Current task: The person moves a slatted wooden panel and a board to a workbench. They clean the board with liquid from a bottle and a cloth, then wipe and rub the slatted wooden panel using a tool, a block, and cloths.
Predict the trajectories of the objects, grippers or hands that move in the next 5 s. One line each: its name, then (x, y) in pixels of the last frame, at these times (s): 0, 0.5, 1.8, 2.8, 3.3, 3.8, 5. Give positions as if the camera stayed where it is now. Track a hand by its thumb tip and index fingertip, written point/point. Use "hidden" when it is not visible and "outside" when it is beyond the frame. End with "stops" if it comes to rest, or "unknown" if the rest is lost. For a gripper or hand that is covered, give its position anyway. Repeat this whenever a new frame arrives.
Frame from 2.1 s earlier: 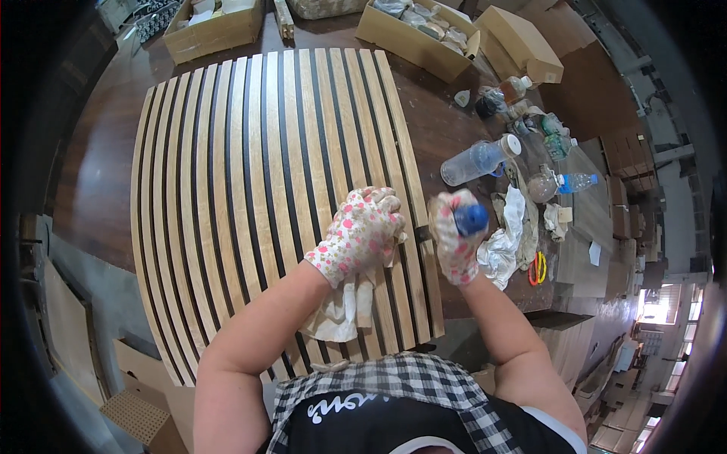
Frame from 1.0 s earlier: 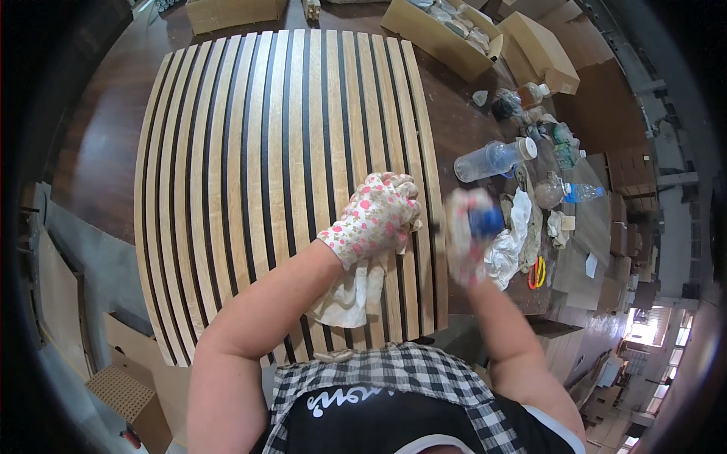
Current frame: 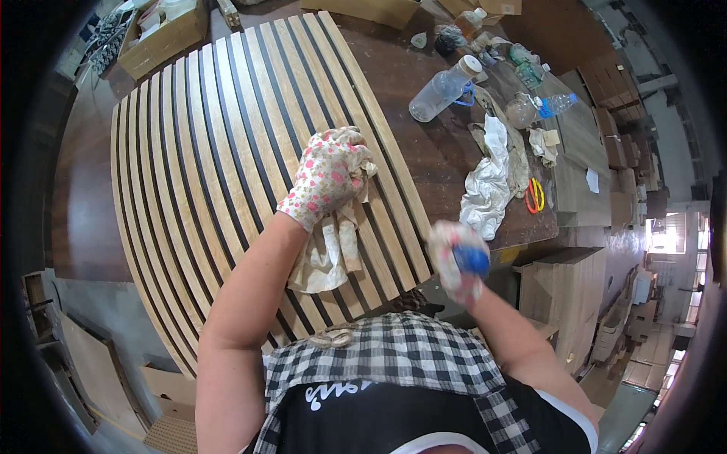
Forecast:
blue-handled scraper: (461, 261) (435, 171) outside (419, 146) (407, 159) (418, 228) (439, 161)
stained cream cloth: (331, 244) (320, 234) (331, 244) (290, 247) stops
left hand: (359, 170)/(366, 157) (352, 165)/(358, 156) (354, 189)/(360, 174) (297, 185)/(301, 170) (297, 183)/(300, 170) (299, 178)/(300, 166) (293, 182)/(298, 168)
right hand: (455, 239)/(441, 238) (428, 163)/(418, 160) outside (403, 123)/(401, 133) (388, 143)/(381, 147) (417, 199)/(405, 211) (435, 134)/(440, 148)

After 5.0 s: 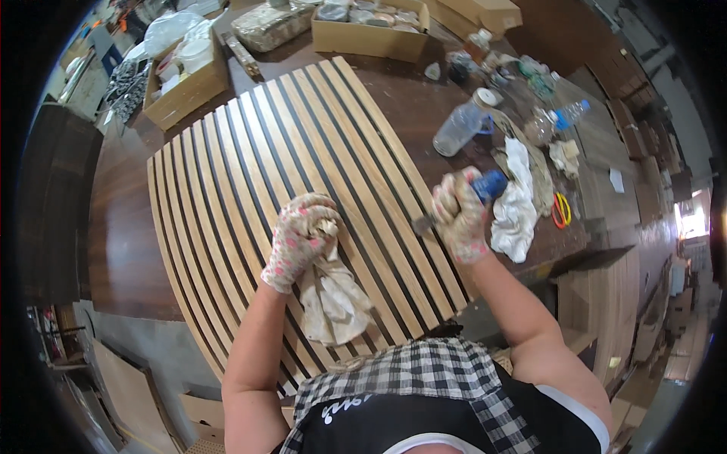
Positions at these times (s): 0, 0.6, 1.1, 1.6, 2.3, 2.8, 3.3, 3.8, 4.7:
blue-handled scraper: (465, 200) (479, 283) (343, 102) (347, 60) (476, 301) (471, 265) (472, 276) (479, 306) (454, 235)
stained cream cloth: (331, 291) (334, 287) (330, 297) (331, 296) (333, 281) (322, 286) (318, 287) stops
left hand: (332, 231)/(335, 218) (334, 224)/(337, 212) (336, 233)/(338, 225) (341, 233)/(341, 223) (332, 222)/(335, 208) (324, 220)/(330, 205) (324, 222)/(327, 207) (320, 223)/(324, 208) (323, 217)/(326, 203)
right hand: (458, 175)/(464, 187) (467, 271)/(469, 274) (326, 96)/(330, 100) (335, 40)/(344, 44) (473, 279)/(477, 291) (462, 251)/(458, 252) (450, 273)/(449, 274) (458, 296)/(454, 295) (443, 236)/(439, 236)

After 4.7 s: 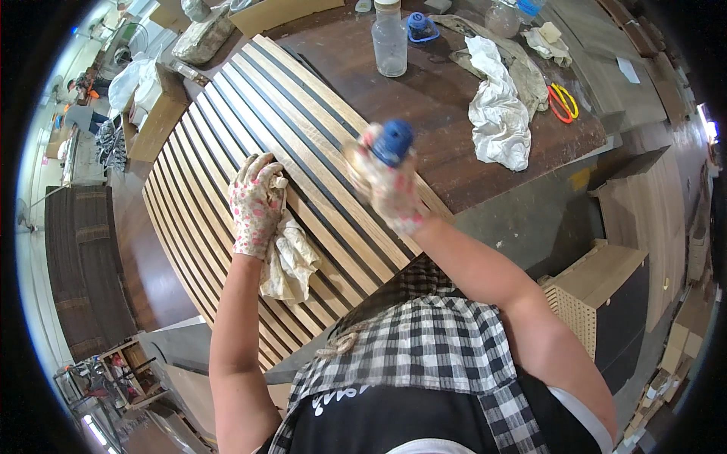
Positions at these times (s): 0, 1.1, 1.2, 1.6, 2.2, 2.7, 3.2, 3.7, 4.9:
blue-handled scraper: (383, 154) (387, 164) (438, 211) (427, 199) (370, 142) (388, 161) (321, 99) (311, 88) (321, 115)
stained cream cloth: (287, 252) (285, 252) (288, 252) (289, 251) (295, 251) (299, 242) (299, 252) (248, 306) (249, 311)
left hand: (277, 181)/(276, 167) (277, 185)/(276, 170) (278, 186)/(277, 170) (279, 184)/(278, 169) (281, 182)/(281, 167) (281, 175)/(281, 159) (275, 188)/(274, 170) (193, 292)/(187, 286) (204, 299)/(189, 286)
right hand: (365, 159)/(368, 160) (362, 166)/(368, 170) (411, 203)/(405, 201) (399, 188)/(404, 191) (343, 125)/(356, 131) (370, 156)/(377, 154) (293, 90)/(308, 85) (283, 83)/(295, 77) (296, 104)/(314, 99)

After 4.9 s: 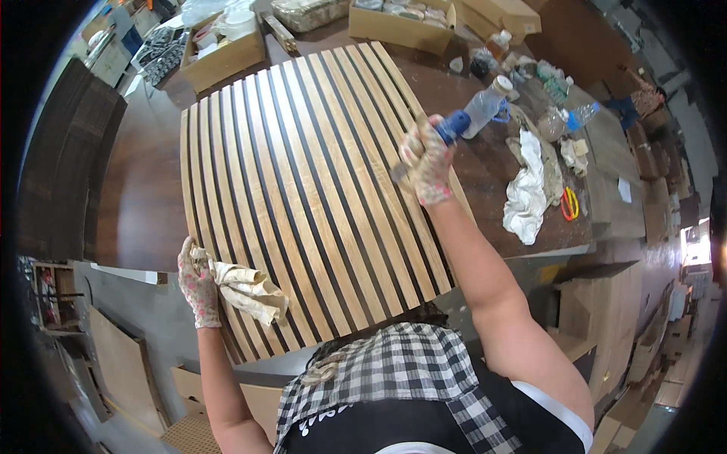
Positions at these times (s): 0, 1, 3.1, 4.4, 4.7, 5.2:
blue-handled scraper: (435, 143) (471, 297) (476, 287) (386, 84) (343, 23) (379, 103)
stained cream cloth: (248, 289) (309, 272) (304, 270) (323, 269) (329, 263) (323, 271)
left hand: (202, 258)/(190, 237) (325, 197)/(332, 171) (318, 194)/(324, 168) (335, 211)/(332, 180) (343, 210)/(339, 185) (340, 208)/(337, 175)
right hand: (422, 124)/(434, 128) (460, 275)/(450, 272) (454, 276)/(455, 277) (365, 72)/(374, 72) (325, 13)/(325, 17) (353, 101)/(356, 99)

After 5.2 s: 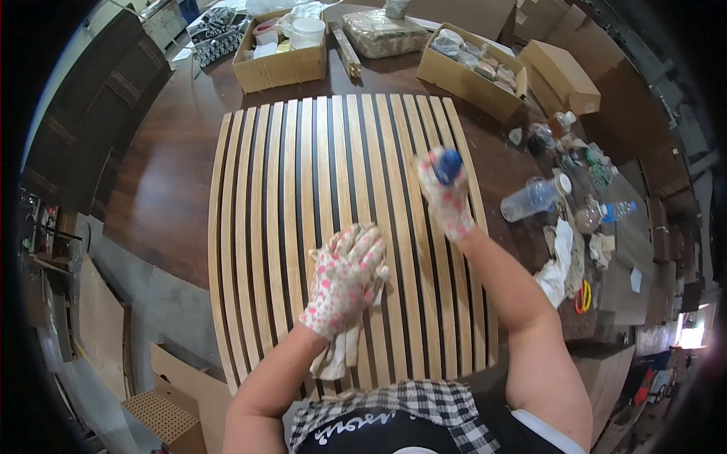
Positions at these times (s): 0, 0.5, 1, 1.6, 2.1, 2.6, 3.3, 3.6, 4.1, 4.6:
blue-handled scraper: (442, 175) (490, 392) (447, 312) (426, 73) (484, 328) (484, 372) (427, 321) (403, 315) (412, 292) (437, 315)
stained cream cloth: (343, 335) (342, 330) (342, 336) (356, 334) (340, 338) (328, 354) (271, 355) (276, 353) (248, 398) (265, 399)
left hand: (376, 275)/(382, 242) (375, 267)/(383, 237) (377, 268)/(381, 241) (377, 288)/(385, 254) (372, 269)/(382, 240) (370, 300)/(385, 278) (238, 323)/(223, 299) (245, 323)/(222, 295) (240, 382)/(241, 372) (258, 379)/(267, 383)
right hand: (417, 166)/(419, 160) (479, 380)/(477, 390) (458, 293)/(433, 289) (413, 51)/(421, 58) (492, 310)/(484, 321) (479, 354)/(476, 364) (421, 305)/(424, 305) (393, 294)/(399, 297) (419, 251)/(422, 277) (454, 276)/(450, 300)

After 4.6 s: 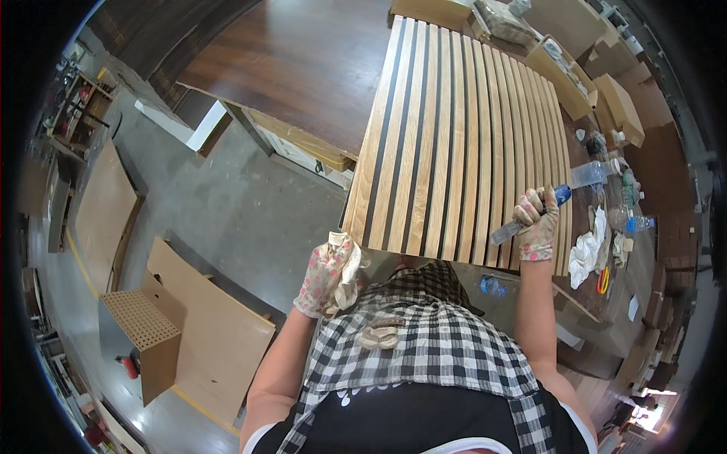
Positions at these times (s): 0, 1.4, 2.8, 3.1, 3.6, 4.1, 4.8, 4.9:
blue-handled scraper: (533, 215) (525, 241) (511, 253) (509, 247) (509, 266) (496, 247) (502, 233) (501, 265)
stained cream cloth: (345, 275) (354, 287) (361, 279) (363, 277) stops
left hand: (350, 246)/(354, 256) (331, 239)/(340, 246) (356, 259)/(361, 249) (358, 263)/(360, 245) (359, 248)/(360, 251) (363, 246)/(363, 248) (361, 247)/(361, 249) (358, 246)/(358, 250)
right hand: (551, 185)/(548, 202) (535, 219)/(525, 225) (502, 234)/(498, 239) (518, 246)/(510, 237) (502, 251)/(501, 253) (492, 240)/(484, 245) (504, 226)/(493, 225) (493, 241)/(488, 242)

